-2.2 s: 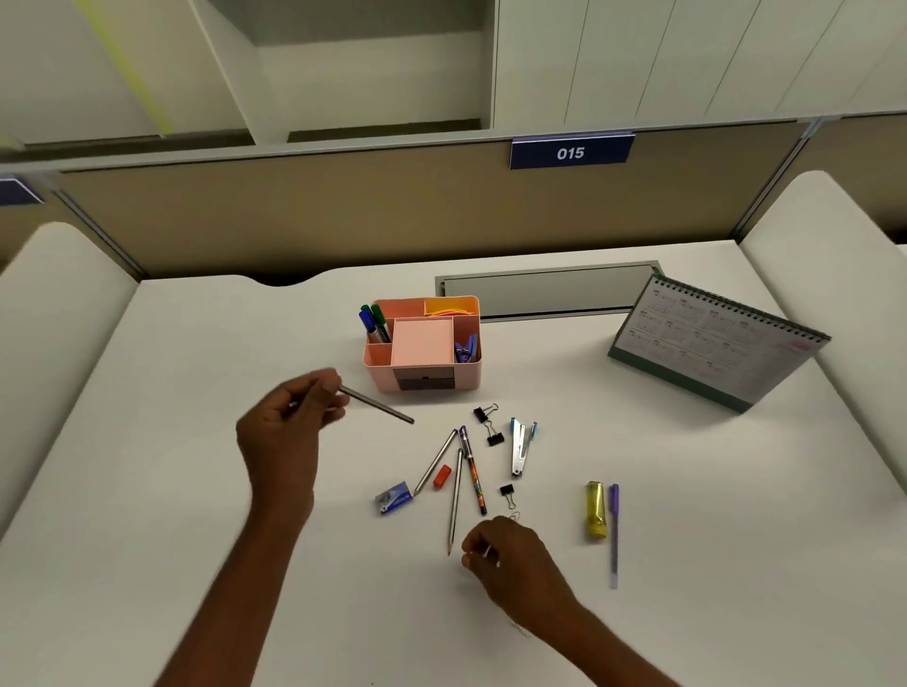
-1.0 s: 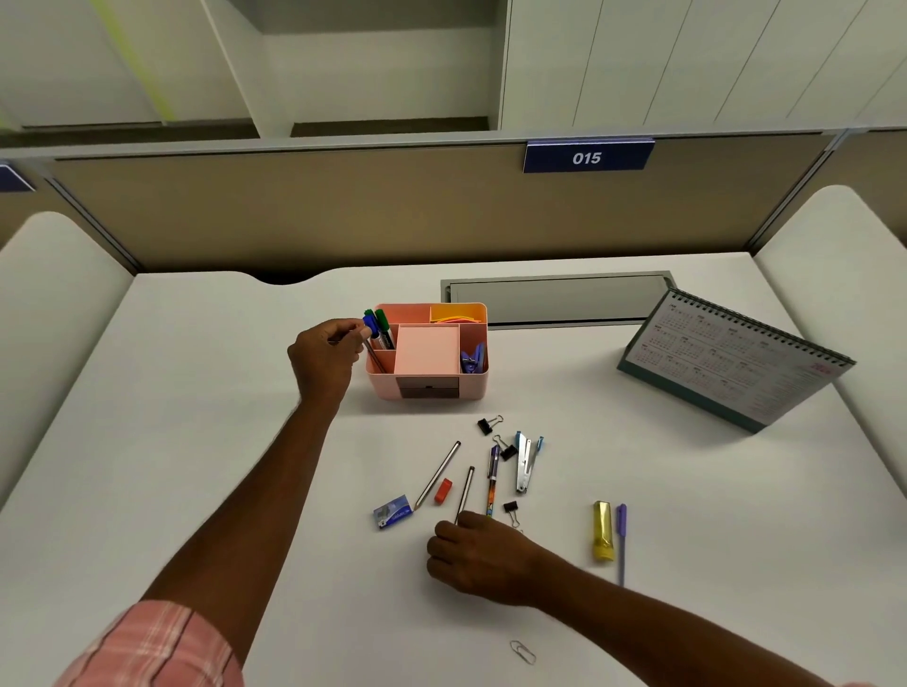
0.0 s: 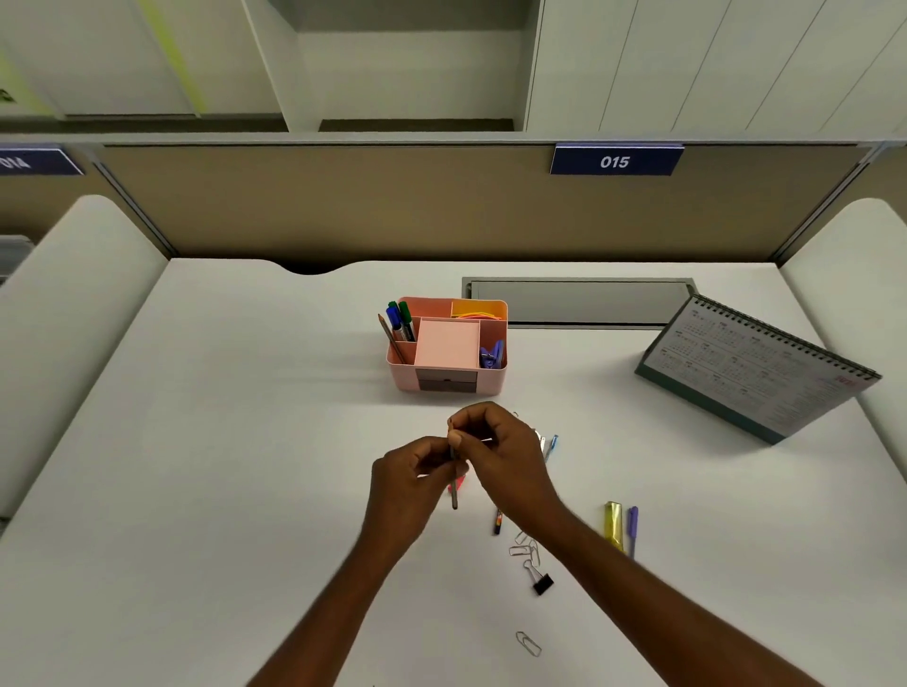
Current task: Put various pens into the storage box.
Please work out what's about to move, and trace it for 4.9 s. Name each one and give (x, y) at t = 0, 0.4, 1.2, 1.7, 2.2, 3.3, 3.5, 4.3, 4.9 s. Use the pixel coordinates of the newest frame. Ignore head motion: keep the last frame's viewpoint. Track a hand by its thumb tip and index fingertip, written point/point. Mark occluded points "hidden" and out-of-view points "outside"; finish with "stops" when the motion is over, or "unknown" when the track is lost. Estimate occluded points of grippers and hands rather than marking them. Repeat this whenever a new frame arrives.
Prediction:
silver pencil: (453, 467) (395, 395) (377, 332) (387, 335) (395, 339) hidden hidden hidden hidden
silver pencil: (450, 468) (450, 468) (447, 466) (456, 442) (455, 408) (390, 340) (393, 339) hidden hidden
yellow glue stick: (612, 524) (612, 524) (612, 524) (612, 524) (612, 524) (612, 524) (612, 524) (586, 509) (567, 499)
left hand: (459, 459)/(459, 446) (404, 394)/(395, 382) (388, 333)/(370, 334) (398, 342)/(380, 340) (438, 395)/(433, 389) (379, 328)/(373, 326) (387, 340)/(378, 339) (467, 414)/(462, 426) (553, 505)/(556, 507)
right hand: (459, 431)/(456, 424) (474, 461)/(446, 441) (477, 466)/(469, 453) (472, 450)/(466, 443) (464, 431)/(462, 421) (398, 524)/(391, 500) (404, 527)/(394, 503) (578, 512)/(584, 485) (558, 512)/(565, 476)

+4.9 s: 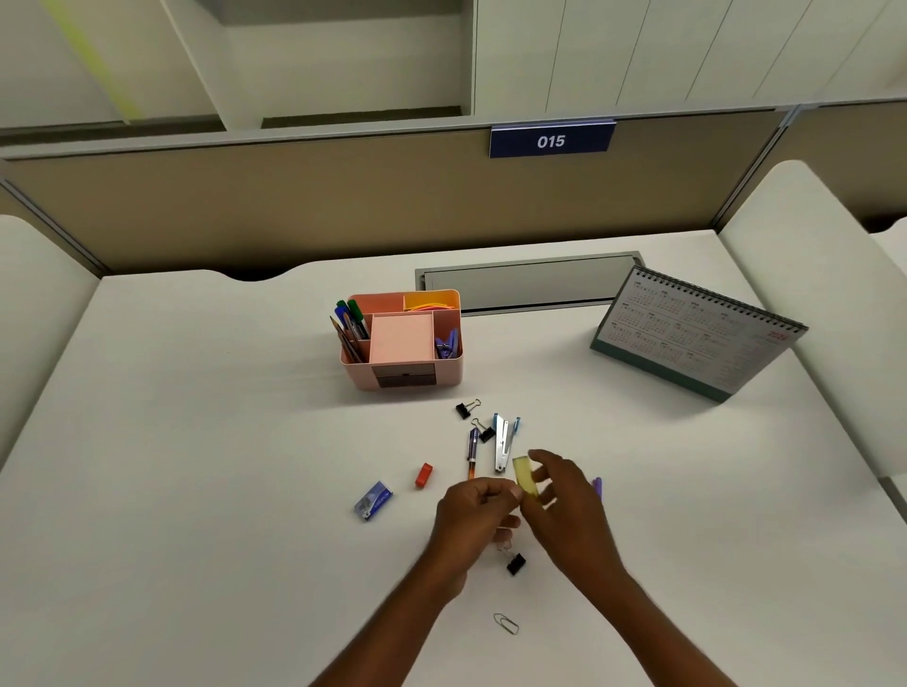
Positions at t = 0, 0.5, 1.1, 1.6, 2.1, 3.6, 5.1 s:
yellow glue stick: (526, 479) (435, 403) (378, 336) stops
small red sharpener: (424, 476) (424, 476) (424, 476) (424, 476) (424, 476) (430, 387) (391, 321)
left hand: (516, 486)/(519, 487) (431, 398)/(420, 396) (376, 349)/(372, 334) (368, 347)/(363, 337) (361, 348)/(358, 337) (422, 379)/(421, 376) (408, 429)/(413, 423)
right hand: (522, 492)/(526, 456) (442, 434)/(439, 399) (383, 350)/(385, 341) (387, 340)/(389, 332) (389, 336)/(391, 324) (428, 400)/(423, 374) (414, 345)/(416, 327)

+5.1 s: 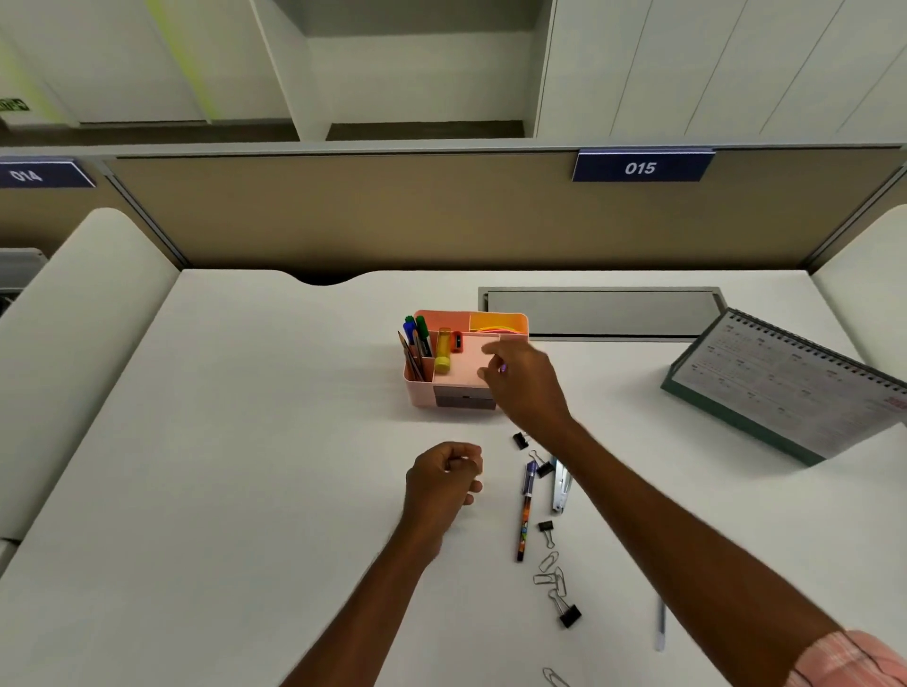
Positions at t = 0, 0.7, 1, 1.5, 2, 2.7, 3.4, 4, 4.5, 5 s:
multicolored patterned pen: (526, 510) (537, 487) (559, 506) (572, 484) (535, 356) (509, 348) stops
purple pen: (660, 623) (660, 623) (660, 623) (660, 623) (660, 623) (697, 562) (687, 550) (651, 479) (548, 331) (521, 337)
left hand: (469, 457)/(475, 451) (535, 496)/(526, 491) (554, 496)/(551, 493) (556, 434)/(551, 428) (517, 335)/(512, 330) (508, 324)/(499, 319) (512, 319)/(490, 303) (631, 471)/(629, 466) (522, 302)/(516, 293) (519, 312)/(511, 306)
right hand: (483, 370)/(485, 351) (571, 548)/(565, 536) (559, 528)/(559, 513) (574, 508)/(564, 491) (659, 540)/(668, 531) (663, 554)/(666, 549) (661, 542)/(660, 540) (628, 490)/(635, 467) (628, 528)/(630, 510) (643, 538)/(641, 521)

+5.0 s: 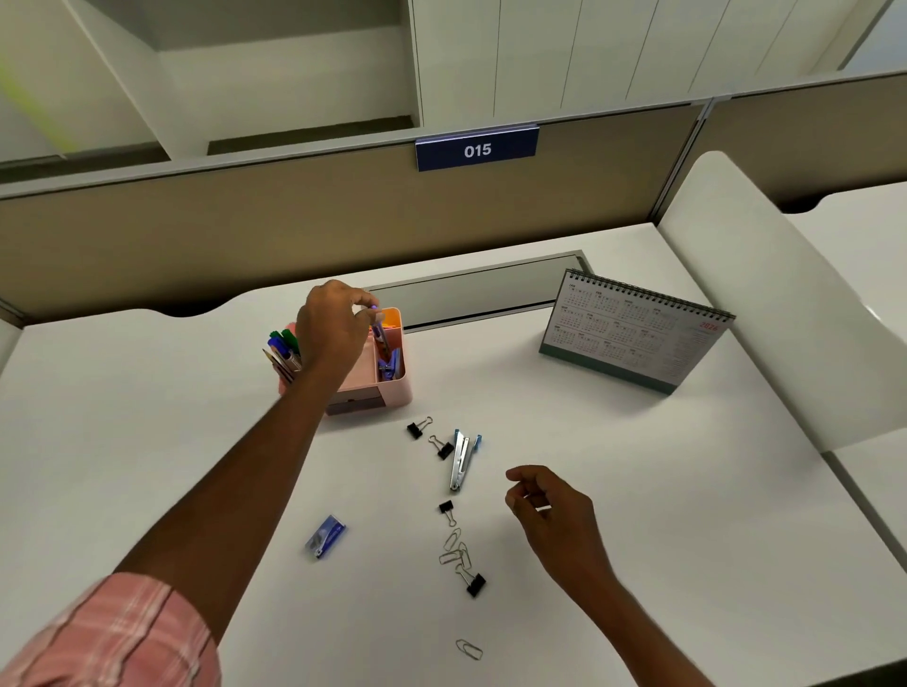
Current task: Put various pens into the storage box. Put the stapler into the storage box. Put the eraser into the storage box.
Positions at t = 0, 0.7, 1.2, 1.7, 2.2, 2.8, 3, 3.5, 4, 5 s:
silver and blue stapler: (462, 460) (462, 460) (462, 460) (460, 453) (444, 441) (306, 307) (301, 303) (320, 320) (329, 329) (329, 326)
left hand: (376, 307)/(368, 303) (379, 309)/(369, 307) (398, 330)/(384, 313) (468, 469)/(449, 453) (438, 450)/(435, 442) (298, 393)/(288, 375) (294, 406)/(281, 384) (327, 419)/(305, 387) (329, 418)/(311, 389) (343, 528)/(334, 507)
right hand: (514, 495)/(509, 480) (514, 494)/(505, 478) (512, 503)/(502, 486) (502, 509)/(496, 495) (455, 432)/(453, 408) (323, 308)/(312, 280) (310, 308)/(297, 289) (332, 326)/(325, 323) (349, 333)/(322, 331) (335, 390)/(306, 390)

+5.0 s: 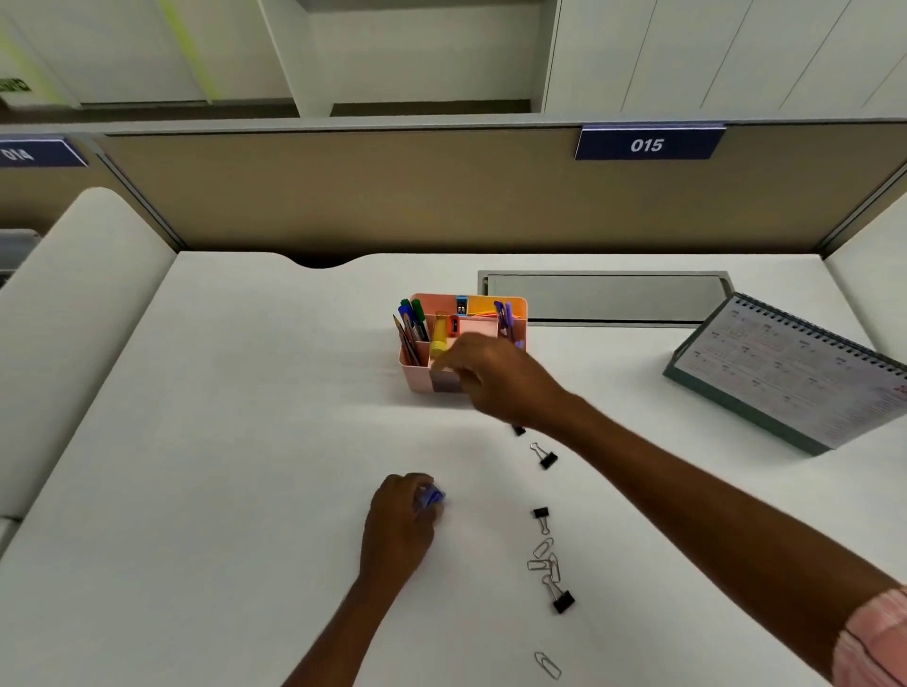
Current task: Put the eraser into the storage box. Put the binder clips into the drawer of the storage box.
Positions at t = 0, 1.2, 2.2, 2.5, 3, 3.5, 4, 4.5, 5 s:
blue wrapped eraser: (429, 499) (455, 285) (445, 300) (450, 305) hidden hidden hidden hidden hidden
small translucent drawer: (448, 381) (448, 381) (448, 381) (448, 381) (448, 381) (448, 381) (448, 381) (464, 384) (467, 387)
left hand: (437, 506)/(431, 484) (467, 381)/(453, 354) (456, 431)/(456, 403) (453, 432)/(452, 406) (445, 437)/(447, 410) (454, 436)/(458, 410) (496, 460)/(500, 435) (473, 430)/(455, 380) (467, 432)/(453, 385)
right hand: (464, 371)/(436, 365) (462, 286)/(455, 277) (458, 295)/(442, 295) (461, 300)/(447, 301) (465, 318)/(451, 307) (477, 286)/(438, 286) (533, 354)/(515, 344) (580, 519)/(566, 511) (597, 555)/(584, 546)

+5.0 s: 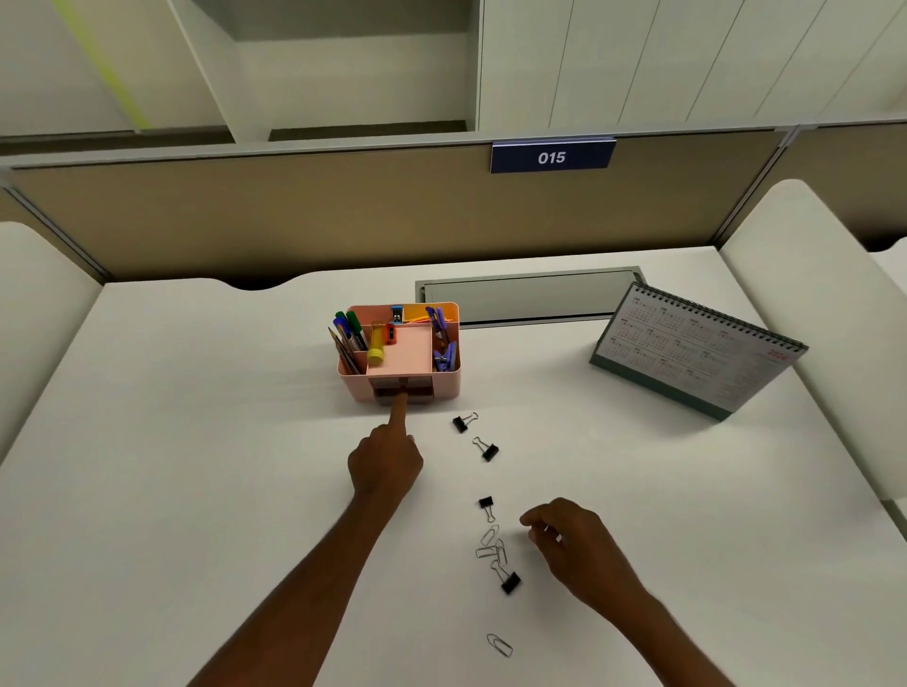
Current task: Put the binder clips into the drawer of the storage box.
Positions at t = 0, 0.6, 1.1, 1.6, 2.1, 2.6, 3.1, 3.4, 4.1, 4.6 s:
small translucent drawer: (402, 390) (402, 420) stops
black binder clip: (509, 581) (509, 579) (486, 536) (418, 422) stops
small black binder clip: (486, 504) (486, 504) (486, 504) (483, 495) (481, 486) (478, 476) (409, 410) (404, 408) (402, 414) (400, 418)
black binder clip: (489, 450) (489, 450) (489, 450) (489, 450) (489, 450) (489, 450) (485, 448) (487, 453) (477, 464) (454, 468)
left hand: (409, 434)/(393, 390) (409, 463)/(391, 419) (484, 509)/(481, 511) (407, 422)/(409, 416) (400, 411)/(402, 408) (484, 486)/(476, 472) (407, 412)/(406, 409) (393, 403)/(396, 399) (404, 405)/(406, 406) (437, 461)/(439, 461)
right hand: (536, 534)/(524, 526) (504, 590)/(513, 569) (482, 552)/(491, 529) (474, 498)/(487, 478) (496, 494)/(494, 500) (483, 472)/(481, 466) (488, 455)/(487, 453) (491, 463)/(480, 439) (486, 472)/(482, 466) (456, 477)/(448, 461)

